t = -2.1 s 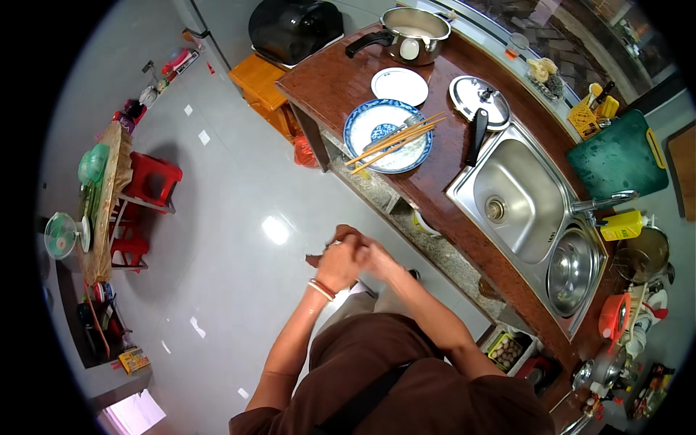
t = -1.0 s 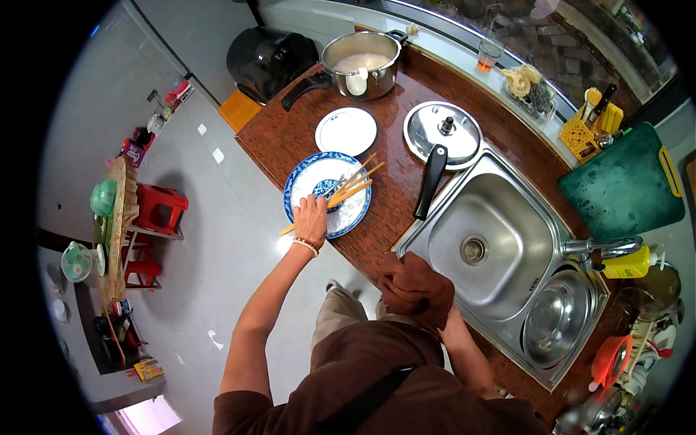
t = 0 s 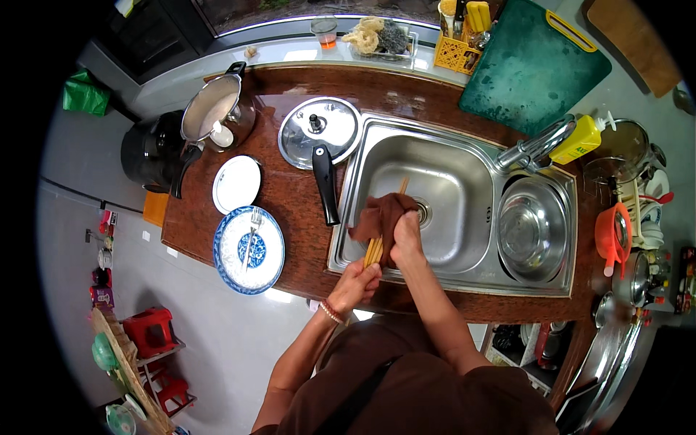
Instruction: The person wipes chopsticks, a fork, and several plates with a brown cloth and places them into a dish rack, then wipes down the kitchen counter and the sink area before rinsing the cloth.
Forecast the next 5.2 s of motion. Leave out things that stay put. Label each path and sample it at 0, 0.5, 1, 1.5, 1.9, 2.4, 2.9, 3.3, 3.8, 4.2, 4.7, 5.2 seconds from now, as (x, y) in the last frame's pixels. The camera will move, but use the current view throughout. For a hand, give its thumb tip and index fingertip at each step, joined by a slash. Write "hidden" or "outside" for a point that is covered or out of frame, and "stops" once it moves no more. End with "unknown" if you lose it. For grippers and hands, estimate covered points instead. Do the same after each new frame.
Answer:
brown cloth: (383, 217) (438, 201) (342, 248) (283, 308) (237, 354) (231, 363) (170, 321) (166, 282) (173, 228) (196, 215) stops
bunch of wooden chopsticks: (378, 237) (351, 244) (317, 238) (245, 321) (205, 368) (178, 370) (142, 331) (137, 300) (118, 286) (110, 263) (110, 235) (120, 191)
left hand: (378, 265)/(376, 276) (351, 279)/(360, 288) (330, 276)/(339, 283) (265, 342)/(270, 325) (190, 352)/(202, 349) (165, 366)/(171, 364) (140, 330)/(142, 326) (135, 303)/(137, 300) (109, 282)/(111, 281) (108, 253)/(110, 255) (114, 228)/(117, 234) (143, 211)/(151, 212)
right hand: (391, 195)/(376, 201) (434, 193)/(424, 190) (332, 256)/(324, 255) (251, 325)/(254, 328) (216, 370)/(220, 374) (195, 371)/(201, 373) (162, 326)/(158, 322) (153, 289)/(151, 287) (140, 224)/(134, 213) (132, 235)/(134, 227) (107, 225)/(112, 230) (124, 192)/(123, 191)

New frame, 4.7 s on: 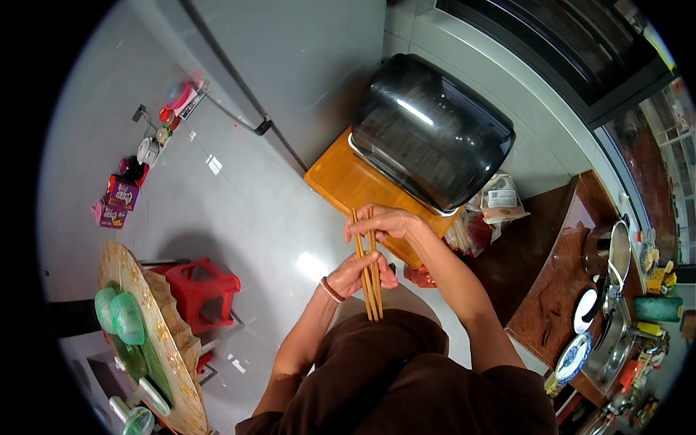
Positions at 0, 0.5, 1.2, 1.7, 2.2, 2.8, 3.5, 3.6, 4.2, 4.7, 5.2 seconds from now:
bunch of wooden chopsticks: (368, 264) (458, 203) (410, 231) (408, 228) (412, 200) (400, 91) stops
dark translucent dish rack lid: (433, 130) (433, 130) (436, 137) (438, 140) (448, 99) (458, 93) stops
left hand: (375, 248)/(382, 266) (365, 198)/(368, 202) (369, 172)/(370, 171) (368, 166)/(369, 169) (415, 78)/(412, 87) (296, 203)/(297, 207) (277, 220)/(279, 224) (281, 210)/(283, 214) (362, 209)/(361, 212) (419, 255)/(417, 256) (477, 272)/(476, 270)
right hand: (349, 228)/(351, 239) (462, 213)/(460, 208) (418, 232)/(413, 237) (416, 229)/(410, 234) (421, 204)/(416, 209) (409, 94)/(407, 101) (395, 100)/(403, 99) (390, 131)/(394, 129) (510, 352)/(509, 351) (571, 356)/(572, 357) (568, 354)/(565, 356)

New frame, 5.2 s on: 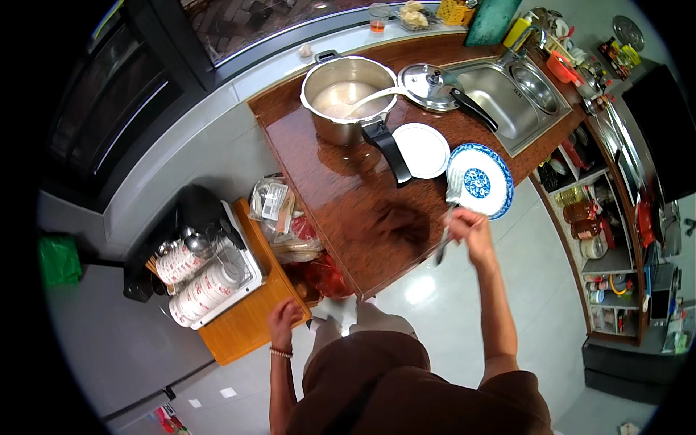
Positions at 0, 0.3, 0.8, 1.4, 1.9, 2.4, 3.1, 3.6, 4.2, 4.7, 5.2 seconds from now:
brown cloth: (400, 223) (400, 223) (389, 237) (327, 258) (339, 267) (307, 259) (307, 275) (300, 284) (329, 314) (292, 285) (367, 301)
metal fork: (449, 215) (358, 248) (318, 266) (324, 287) (306, 275) (311, 280) (296, 262) (278, 272) (241, 271) (258, 271) (211, 288)
left hand: (290, 305)/(294, 299) (358, 279)/(370, 280) (320, 285)/(331, 291) (331, 285)/(335, 295) (312, 285)/(316, 295) (319, 294)/(323, 303) (314, 284)/(322, 295) (284, 271)/(291, 264) (230, 251)/(237, 250) (268, 262)/(279, 260) (190, 274)/(196, 271)
right hand: (445, 220)/(446, 224) (357, 262)/(359, 263) (391, 221)/(390, 212) (334, 247)/(336, 244) (347, 235)/(349, 235) (330, 235)/(332, 233) (307, 267)/(300, 260) (295, 283)/(293, 275) (318, 317)/(314, 314) (272, 286)/(270, 262) (351, 296)/(345, 294)

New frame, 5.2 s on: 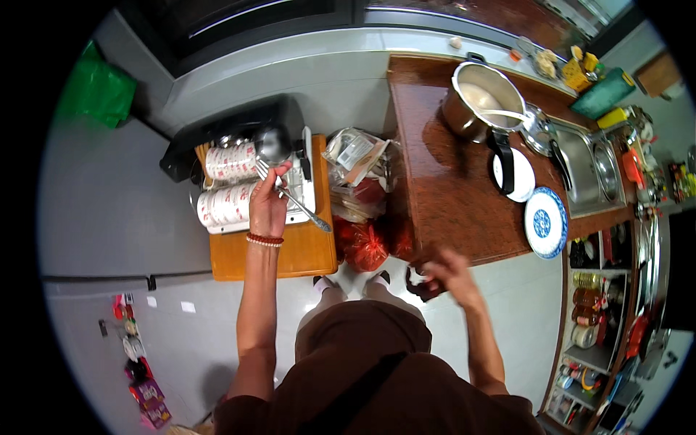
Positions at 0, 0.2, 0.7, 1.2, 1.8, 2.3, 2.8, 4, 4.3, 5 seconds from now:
brown cloth: (426, 278) (480, 253) (478, 218) (478, 218) (478, 218) (478, 218) (478, 218) (472, 217) (475, 214) (503, 252)
metal fork: (291, 197) (297, 230) (322, 282) (322, 281) (280, 244) hidden hidden hidden hidden hidden
black cutlery drawer: hidden hidden hidden (271, 228) (267, 242) (271, 241) hidden hidden hidden hidden
left hand: (273, 172)/(283, 173) (283, 211)/(291, 210) (304, 273)/(315, 272) (258, 230)/(261, 228) (264, 248)/(264, 252) (271, 253)/(269, 247) (263, 239)/(263, 231) (236, 196)/(228, 189) (242, 162)/(241, 153) (490, 255)/(482, 263)
right hand: (430, 266)/(423, 262) (486, 223)/(488, 212) (341, 295)/(332, 277) (329, 288)/(328, 285) (297, 250)/(287, 242) (300, 272)/(291, 260) (372, 328)/(372, 318) (475, 232)/(484, 225) (483, 228)/(489, 222) (509, 258)/(509, 256)

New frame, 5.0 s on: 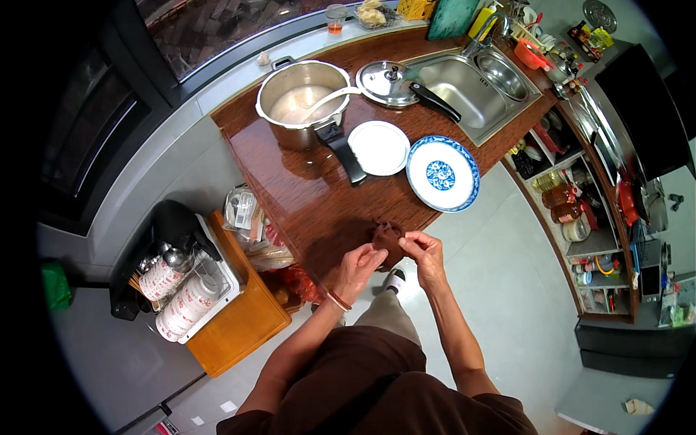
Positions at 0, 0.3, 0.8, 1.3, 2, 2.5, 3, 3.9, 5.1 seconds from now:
brown cloth: (387, 241) (431, 223) (488, 219) (494, 251) (482, 276) (537, 243) (545, 239) (547, 217) (556, 166)
blue-and-white patterned plate: (443, 174) (443, 174) (443, 174) (426, 178) (435, 172) (476, 82) (510, 69) (478, 69) (530, 163)
left hand: (378, 250)/(378, 261) (395, 220)/(401, 225) (516, 238)/(515, 237) (404, 193)/(400, 196) (421, 186)/(420, 176) (470, 93)/(465, 80) (505, 64)/(515, 56) (473, 60)/(477, 53) (524, 160)/(523, 152)
right hand: (402, 241)/(402, 238) (459, 217)/(457, 222) (475, 233)/(468, 221) (478, 262)/(479, 260) (463, 272)/(461, 264) (525, 245)/(525, 240) (532, 239)/(531, 232) (534, 215)/(535, 211) (545, 172)/(551, 161)

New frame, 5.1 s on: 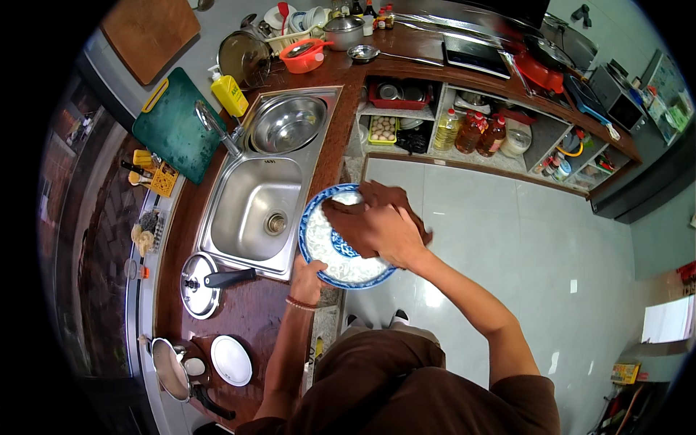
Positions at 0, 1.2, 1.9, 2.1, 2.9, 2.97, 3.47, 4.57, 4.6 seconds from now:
brown cloth: (375, 215) (383, 212) (480, 238) (510, 225) (461, 121) (464, 112) (413, 76) (412, 56) (416, 53)
blue-and-white patterned plate: (348, 236) (369, 247) (437, 214) (453, 223) (444, 119) (442, 111) (421, 70) (375, 4) (368, 3)
left hand: (324, 266)/(324, 244) (334, 254)/(342, 247) (384, 213)/(395, 217) (376, 189)/(420, 204) (434, 126)/(435, 119) (433, 119)/(433, 111) (418, 84)/(419, 73) (376, 7)/(369, 5) (369, 5)/(362, 2)
right hand: (368, 236)/(368, 208) (370, 208)/(382, 203) (467, 240)/(473, 231) (491, 228)/(503, 213) (442, 127)/(451, 143) (448, 114)/(454, 130) (407, 92)/(404, 80) (411, 46)/(408, 51) (415, 44)/(411, 49)

